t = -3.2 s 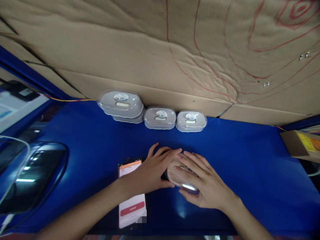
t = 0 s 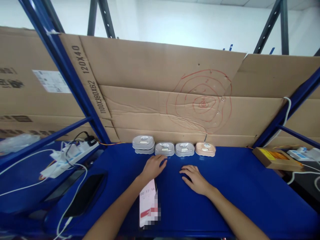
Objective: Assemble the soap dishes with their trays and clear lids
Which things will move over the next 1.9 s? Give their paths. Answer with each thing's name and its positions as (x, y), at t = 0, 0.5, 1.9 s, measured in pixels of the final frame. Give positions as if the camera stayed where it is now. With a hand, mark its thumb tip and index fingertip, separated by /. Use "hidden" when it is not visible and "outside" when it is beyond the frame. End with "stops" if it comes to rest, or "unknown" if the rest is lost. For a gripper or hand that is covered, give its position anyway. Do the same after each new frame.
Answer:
gray soap dish with lid: (165, 149) (165, 149) (177, 173)
right hand: (183, 179)/(179, 174) (181, 177)/(177, 172) (179, 183)/(179, 164)

